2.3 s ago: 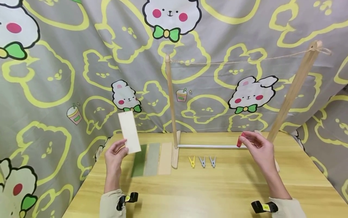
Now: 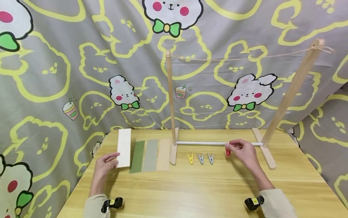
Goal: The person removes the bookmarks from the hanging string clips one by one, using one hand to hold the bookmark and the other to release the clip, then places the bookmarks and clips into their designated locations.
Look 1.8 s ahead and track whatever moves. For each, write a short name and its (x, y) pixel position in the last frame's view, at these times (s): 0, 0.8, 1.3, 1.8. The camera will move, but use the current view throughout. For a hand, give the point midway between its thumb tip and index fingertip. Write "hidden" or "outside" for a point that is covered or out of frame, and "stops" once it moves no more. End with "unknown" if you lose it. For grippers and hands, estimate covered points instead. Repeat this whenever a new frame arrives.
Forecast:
white paper bookmark: (124, 148) (123, 155) (123, 158) (123, 159)
red clothespin: (228, 151) (224, 158) (222, 158) (221, 159)
left hand: (117, 160) (117, 165) (115, 168) (116, 168)
right hand: (229, 145) (225, 152) (222, 154) (221, 155)

